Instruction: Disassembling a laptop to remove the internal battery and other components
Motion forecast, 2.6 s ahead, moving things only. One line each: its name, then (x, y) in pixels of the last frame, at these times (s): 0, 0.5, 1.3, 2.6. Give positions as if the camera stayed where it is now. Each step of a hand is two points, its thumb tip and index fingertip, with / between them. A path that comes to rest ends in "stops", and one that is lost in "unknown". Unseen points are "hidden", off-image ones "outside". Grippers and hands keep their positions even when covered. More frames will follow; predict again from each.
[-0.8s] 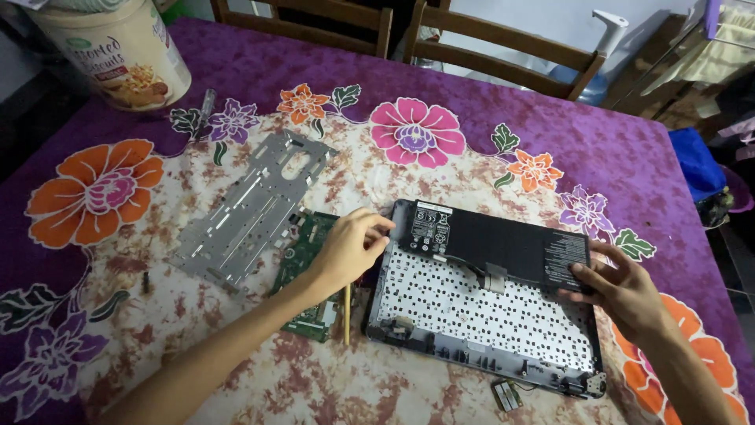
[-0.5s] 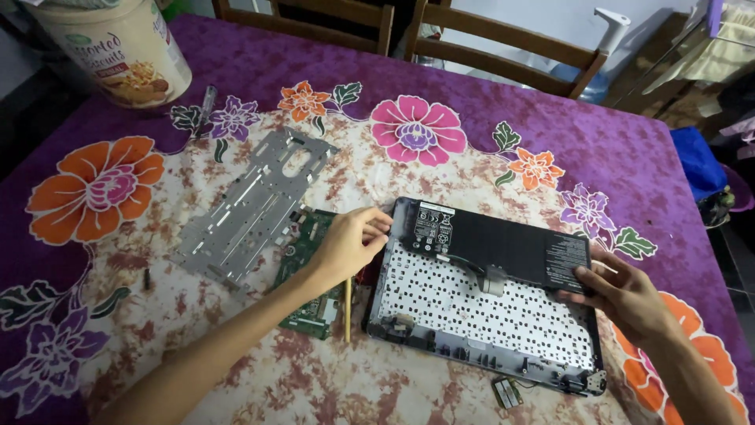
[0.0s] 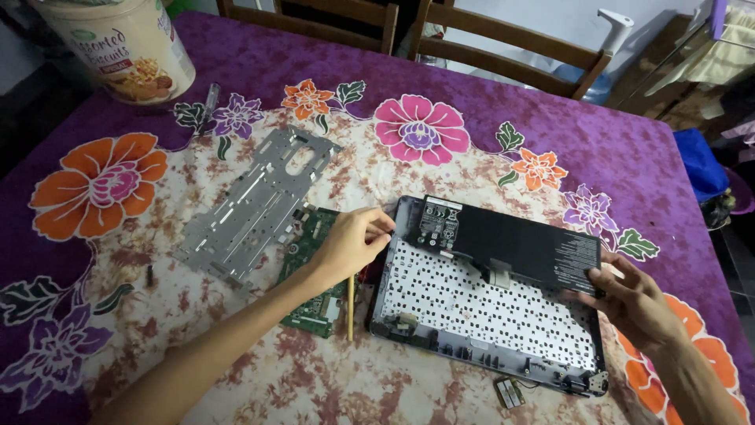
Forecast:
right hand: (596, 275)/(598, 260) (610, 277)/(614, 260) (589, 269)/(587, 257) (584, 273)/(582, 261)

